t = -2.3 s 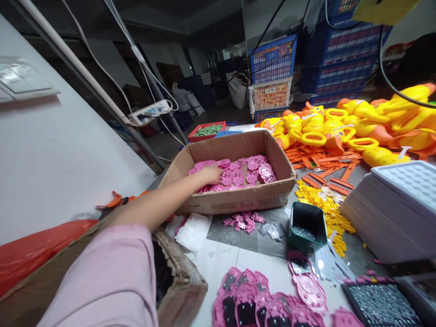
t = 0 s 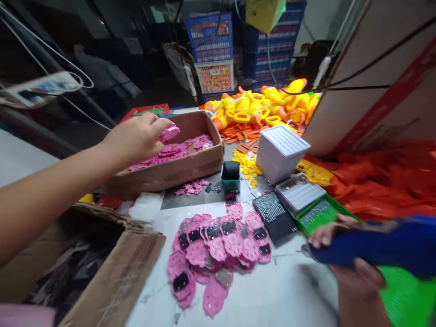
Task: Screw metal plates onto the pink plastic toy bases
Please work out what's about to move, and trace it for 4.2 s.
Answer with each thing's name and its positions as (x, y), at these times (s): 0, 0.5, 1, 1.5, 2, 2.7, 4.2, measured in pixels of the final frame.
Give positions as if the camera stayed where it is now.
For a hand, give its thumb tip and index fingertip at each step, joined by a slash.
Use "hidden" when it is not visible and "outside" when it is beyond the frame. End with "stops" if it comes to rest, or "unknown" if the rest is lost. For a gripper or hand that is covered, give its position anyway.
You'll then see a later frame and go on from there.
blue electric screwdriver: hidden (389, 240) (395, 234) (392, 233) (393, 232) (398, 235) (380, 236)
pink plastic toy base: (168, 131) (265, 311) (273, 308) (273, 309) (270, 289) (269, 324) (239, 307)
pink plastic toy base: (169, 134) outside outside (282, 323) (278, 298) outside outside
pink plastic toy base: (169, 136) outside (282, 325) (280, 323) (276, 292) (272, 287) (272, 287)
left hand: (166, 141)/(173, 128) outside outside outside/(288, 325) (275, 315)/(286, 300) outside outside

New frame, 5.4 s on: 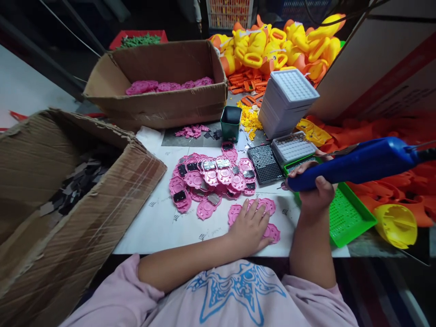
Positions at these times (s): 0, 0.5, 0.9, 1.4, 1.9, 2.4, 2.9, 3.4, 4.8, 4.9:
blue electric screwdriver: (353, 165) (350, 167) (351, 166) (351, 166) (352, 165) (350, 165) (351, 165) (334, 172) (358, 156) (358, 141)
small dark metal plate: hidden hidden hidden hidden hidden (201, 164) (214, 225) (236, 219) (245, 222) (245, 222)
left hand: (275, 241)/(270, 213) (277, 241)/(276, 217) (243, 211)/(247, 205) (210, 137)/(206, 134) (205, 138)/(201, 137) (199, 161)/(209, 172) (212, 231)/(212, 229) (229, 223)/(237, 221) (245, 226)/(241, 230) (245, 227)/(241, 230)
right hand: (317, 177)/(319, 158) (316, 177)/(319, 159) (316, 176)/(319, 159) (315, 176)/(316, 163) (312, 175)/(314, 163) (315, 176)/(321, 161) (317, 176)/(325, 161) (320, 176)/(326, 155) (322, 168)/(317, 159) (318, 155)/(312, 150)

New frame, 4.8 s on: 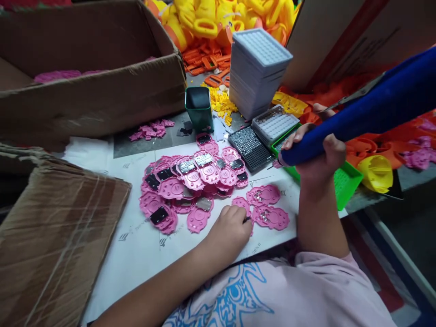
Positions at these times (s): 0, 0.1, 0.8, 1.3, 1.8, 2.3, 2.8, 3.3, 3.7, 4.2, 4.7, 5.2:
blue electric screwdriver: (368, 107) (367, 87) (306, 82) (310, 88) (311, 85) (318, 102) (306, 189) (307, 220) (321, 219) (310, 214) (303, 212) (295, 221)
left hand: (248, 224)/(245, 230) (248, 225)/(245, 230) (246, 224)/(246, 227) (244, 227)/(247, 228) (244, 227)/(247, 228) (244, 227)/(247, 225) (247, 224)/(246, 221) (247, 225)/(246, 226) (249, 229)/(246, 225) (248, 227)/(242, 230) stops
right hand: (326, 135)/(314, 126) (318, 118)/(307, 116) (276, 107)/(275, 104) (282, 109)/(274, 114) (278, 109)/(273, 106) (307, 101)/(301, 90) (341, 198)/(317, 162) (329, 240)/(310, 191) (338, 235)/(320, 191) (310, 226)/(301, 187) (293, 221)/(286, 183) (273, 232)/(263, 217)

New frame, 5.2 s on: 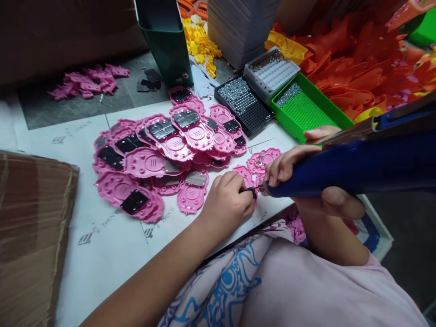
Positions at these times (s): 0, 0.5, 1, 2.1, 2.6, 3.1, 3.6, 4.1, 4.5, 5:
blue electric screwdriver: (358, 168) (388, 8) outside (354, 151) (345, 161) (331, 177) (315, 182) (348, 124) (379, 72) outside
pink plastic toy base: (245, 183) (244, 185) (247, 192) (249, 191) (246, 190) (248, 193) (250, 193) (248, 191) (248, 191) (245, 187)
left hand: (253, 196)/(246, 204) (253, 199)/(247, 200) (246, 211)/(253, 196) (254, 201)/(253, 189) (256, 198)/(250, 200) (260, 212)/(253, 186) (259, 211)/(252, 187) (258, 210)/(251, 189) (254, 209)/(254, 189) (256, 209)/(250, 186)
right hand: (322, 191)/(289, 177) (376, 7)/(356, 2) (299, 5)/(291, 9) outside/(380, 115) unknown

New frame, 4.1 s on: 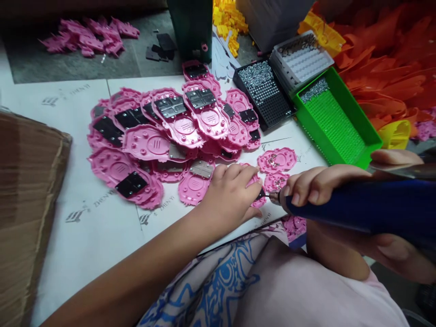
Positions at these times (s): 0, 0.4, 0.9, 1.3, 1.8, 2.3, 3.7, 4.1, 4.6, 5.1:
blue electric screwdriver: (432, 131) outside outside outside outside outside (381, 213) outside outside outside
left hand: (262, 211)/(257, 187) (258, 209)/(261, 187) (260, 208)/(257, 184) (258, 208)/(254, 187) (254, 208)/(255, 188) (258, 210)/(253, 188) (259, 207)/(253, 190) (258, 209)/(257, 189) (258, 212)/(258, 190) (259, 211)/(261, 173)

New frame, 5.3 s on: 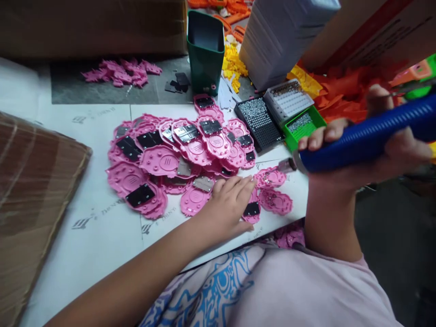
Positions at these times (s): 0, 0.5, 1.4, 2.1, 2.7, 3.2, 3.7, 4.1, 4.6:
blue electric screwdriver: (371, 136) (342, 197) (330, 208) (349, 192) (384, 121) (357, 127) (380, 117) (389, 109) (374, 113)
pink plastic toy base: (250, 203) (250, 205) (248, 207) (249, 204) (258, 208) (140, 152) (146, 148) stops
small dark metal plate: (251, 209) (251, 211) (250, 213) (252, 210) (261, 214) (145, 155) (149, 150) stops
left hand: (253, 223)/(256, 183) (254, 222)/(256, 179) (252, 220)/(255, 181) (255, 222)/(255, 182) (257, 227)/(265, 191) (164, 169)/(119, 119) (169, 169)/(139, 123) (276, 236)/(281, 203) (276, 217)/(272, 198)
right hand: (399, 127)/(374, 94) (360, 218)/(329, 162) (334, 227)/(318, 179) (392, 217)/(361, 148) (376, 131)/(371, 106) (356, 133)/(354, 102) (360, 128)/(361, 97) (359, 125)/(357, 103) (353, 129)/(347, 108)

